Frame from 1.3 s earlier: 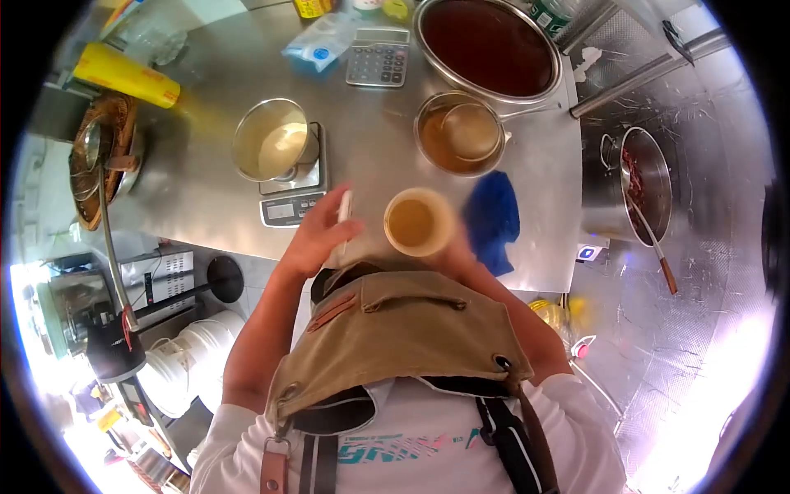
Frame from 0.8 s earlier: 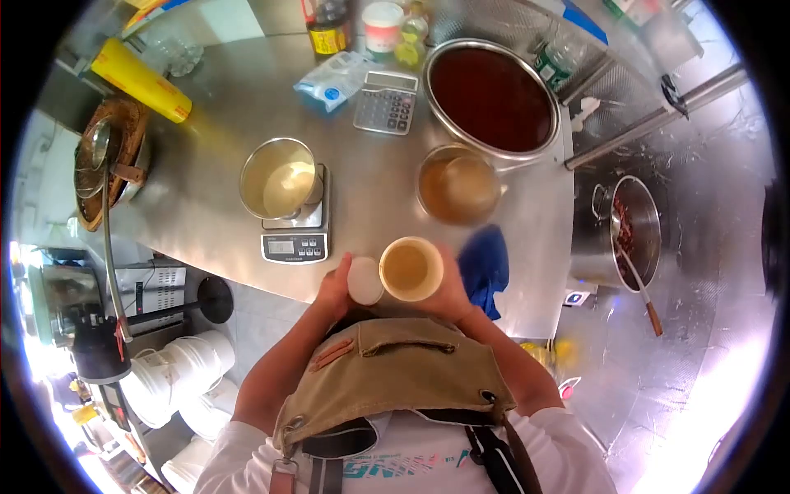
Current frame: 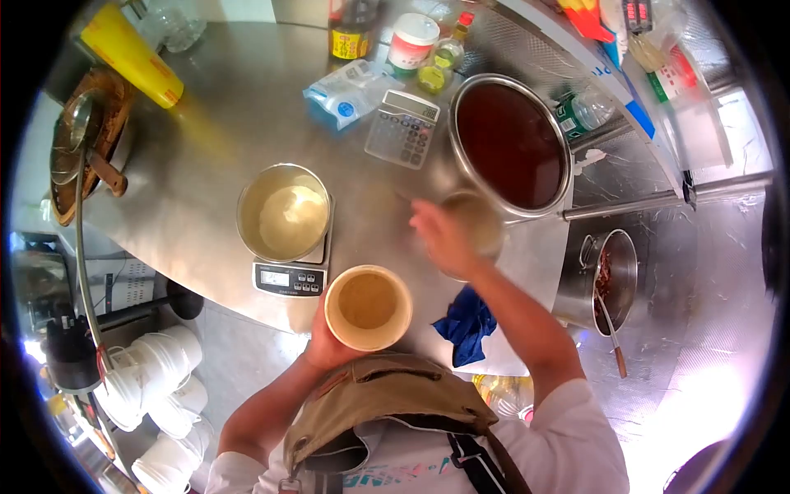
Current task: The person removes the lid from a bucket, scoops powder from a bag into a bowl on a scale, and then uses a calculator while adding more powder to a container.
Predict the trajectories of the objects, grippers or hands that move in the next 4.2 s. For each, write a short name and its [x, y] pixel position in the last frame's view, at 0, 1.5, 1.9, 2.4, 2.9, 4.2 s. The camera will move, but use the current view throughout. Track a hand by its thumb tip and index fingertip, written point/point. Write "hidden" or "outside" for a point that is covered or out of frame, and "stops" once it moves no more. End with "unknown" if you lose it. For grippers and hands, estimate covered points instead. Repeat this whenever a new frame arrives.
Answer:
red, white and green tub of brown powder: [368, 308] [353, 301] [355, 301] [357, 296] [361, 303] [337, 300]
left hand: [390, 338]/[366, 278] [371, 329]/[342, 272] [372, 332]/[343, 274] [375, 328]/[346, 267] [381, 333]/[352, 277] [290, 357]/[288, 346]
right hand: [419, 227]/[415, 208] [379, 156]/[377, 144] [398, 146]/[397, 128] [407, 181]/[416, 161] [409, 222]/[401, 201] [330, 346]/[353, 268]

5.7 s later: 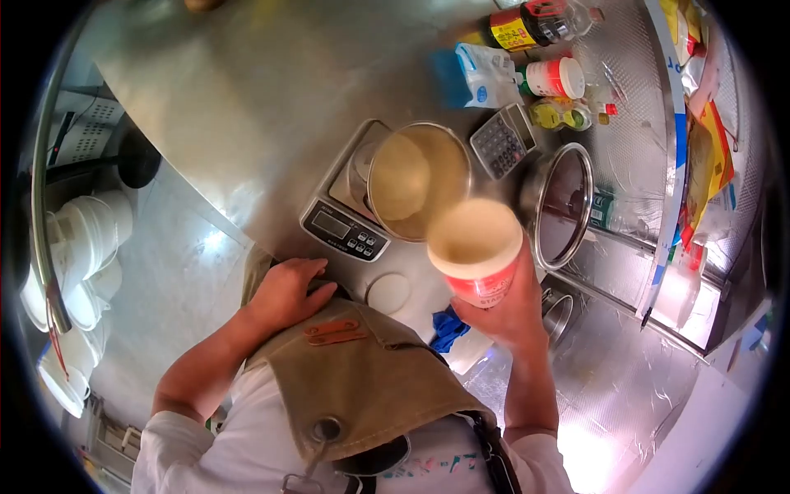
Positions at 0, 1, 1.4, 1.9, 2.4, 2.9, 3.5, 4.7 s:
red, white and green tub of brown powder: [476, 251] [490, 249] [492, 246] [475, 242] [476, 244] [488, 248] [480, 246] hidden

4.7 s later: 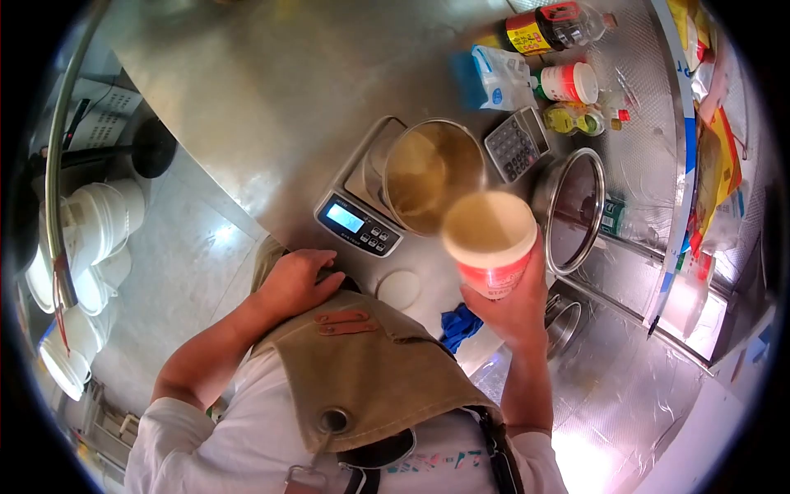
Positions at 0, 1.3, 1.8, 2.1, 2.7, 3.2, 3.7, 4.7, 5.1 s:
red, white and green tub of brown powder: hidden [502, 245] [508, 249] [500, 251] [507, 246] [514, 252] [516, 255] [409, 265] [399, 316]
round white lid of the brown powder tub: [397, 289] [397, 289] [397, 289] [397, 289] [397, 289] [397, 289] [397, 289] [402, 295] [377, 255]
left hand: [339, 278]/[332, 263] [339, 281]/[330, 269] [340, 282]/[330, 271] [340, 285]/[329, 275] [337, 284]/[329, 271] [339, 283]/[329, 273] [338, 287]/[329, 274] [450, 334]/[455, 286] [449, 374]/[453, 338]

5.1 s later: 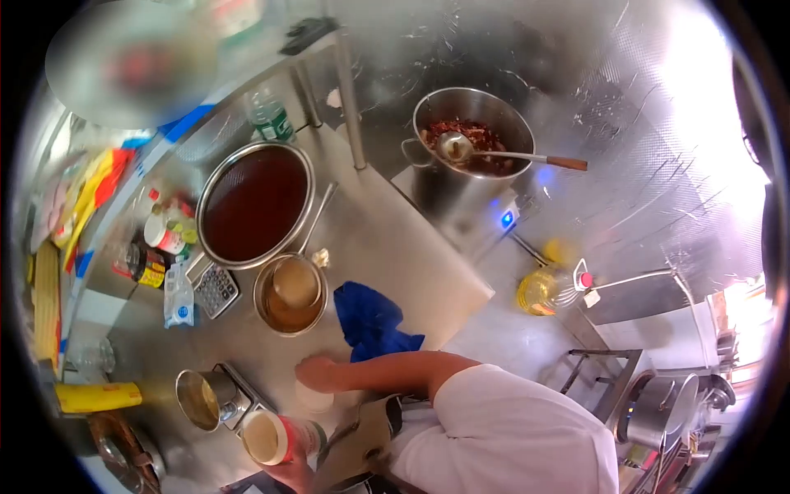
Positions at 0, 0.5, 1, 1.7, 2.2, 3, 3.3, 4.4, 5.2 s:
red, white and green tub of brown powder: [279, 438] [309, 405] [309, 392] [319, 371] [326, 368] [335, 362] [335, 362] [340, 360] [105, 93]
round white lid of the brown powder tub: [314, 393] [309, 390] [315, 368] [307, 375] [318, 366] hidden hidden [328, 375] [70, 66]
left hand: [291, 443]/[252, 434] [354, 397]/[302, 385] [348, 372]/[304, 357] [293, 378]/[283, 369] [319, 367]/[297, 347] [326, 346]/[293, 342] [327, 338]/[294, 332] [347, 356]/[306, 344] [131, 51]/[110, 39]
right hand: [309, 382]/[314, 379] [334, 391]/[323, 381] [341, 373]/[323, 349] [333, 396]/[300, 367] [332, 394]/[309, 351] [485, 242]/[483, 251] [483, 242]/[480, 249] [509, 278]/[505, 282] [442, 330]/[440, 327]

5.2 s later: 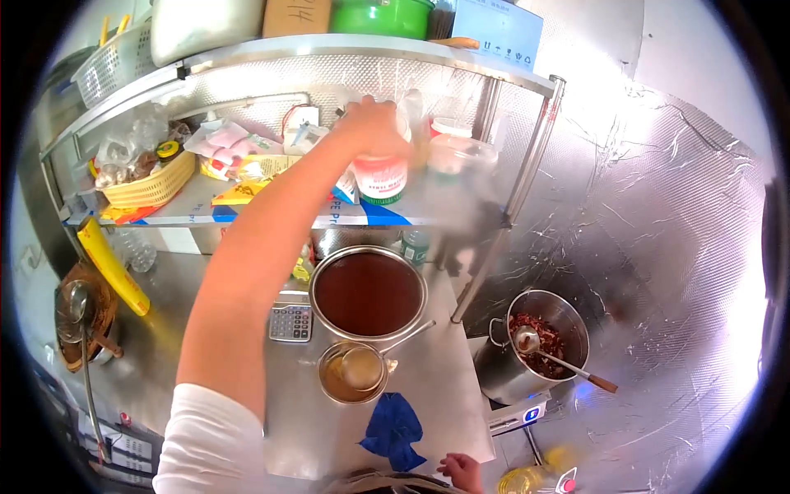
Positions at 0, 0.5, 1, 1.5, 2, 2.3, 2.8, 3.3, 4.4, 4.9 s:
red, white and green tub of brown powder: [380, 167] [402, 157] [396, 162] stops
round white lid of the brown powder tub: [383, 126] [406, 126] stops
red and white tub of cream powder with plastic liner: [449, 142] [449, 142] [449, 142] [458, 152] [460, 117] [455, 105] [433, 114] [454, 133] [337, 456] [317, 431]
round white lid of the cream powder tub: [452, 125] [452, 125] [452, 125] [451, 111] [450, 96] [449, 85] [424, 94] [449, 124] [326, 454] [275, 455]
left hand: [404, 150]/[386, 113] [426, 134]/[408, 117] [467, 125]/[449, 117] [474, 144]/[462, 137] [479, 109]/[461, 95] [461, 105]/[463, 77] [430, 114]/[446, 88] [441, 155]/[480, 126] [336, 467]/[314, 433] [251, 444]/[263, 439]
right hand: [446, 461]/[444, 459] [468, 448]/[464, 450] [478, 411]/[473, 413] [474, 421]/[473, 422] [473, 418]/[473, 416] [470, 422]/[469, 424] [480, 433]/[478, 432] [475, 422]/[475, 419] [339, 473]/[311, 445] [316, 453]/[304, 414]

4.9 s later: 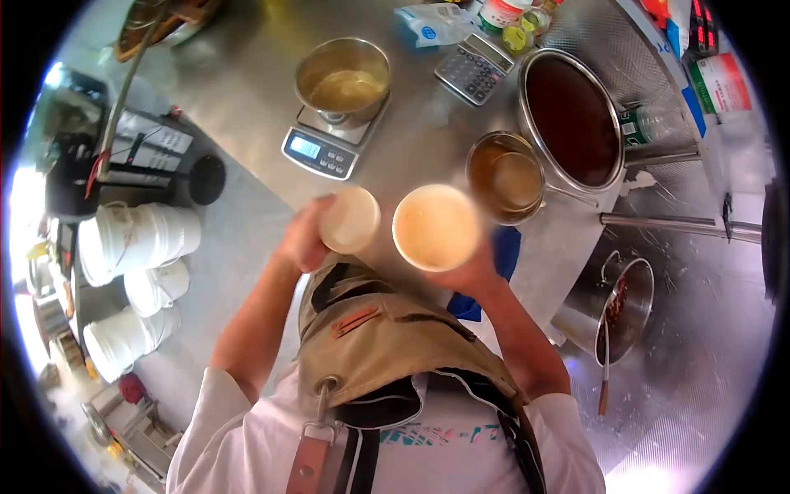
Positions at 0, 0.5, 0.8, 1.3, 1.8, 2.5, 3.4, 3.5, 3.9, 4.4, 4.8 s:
red and white tub of cream powder with plastic liner: [437, 228] [440, 189] [432, 190] [435, 158] [386, 112] [302, 69] [293, 69] [292, 69] [334, 98] [265, 127] [259, 147]
round white lid of the cream powder tub: [348, 220] [393, 216] stops
left hand: [334, 198]/[353, 195] [356, 165]/[362, 152] [420, 164]/[429, 158] [440, 82]/[414, 84] [314, 33]/[308, 70] [301, 108]/[323, 63] unknown
right hand: [421, 262]/[447, 202] [406, 215]/[460, 164] [405, 211]/[447, 158] [418, 195]/[455, 128] [361, 158]/[401, 92] [308, 41]/[344, 27] [358, 66]/[364, 62] [374, 74]/[377, 72] [449, 70]/[434, 83] [488, 92]/[497, 75] [486, 86]/[495, 73]

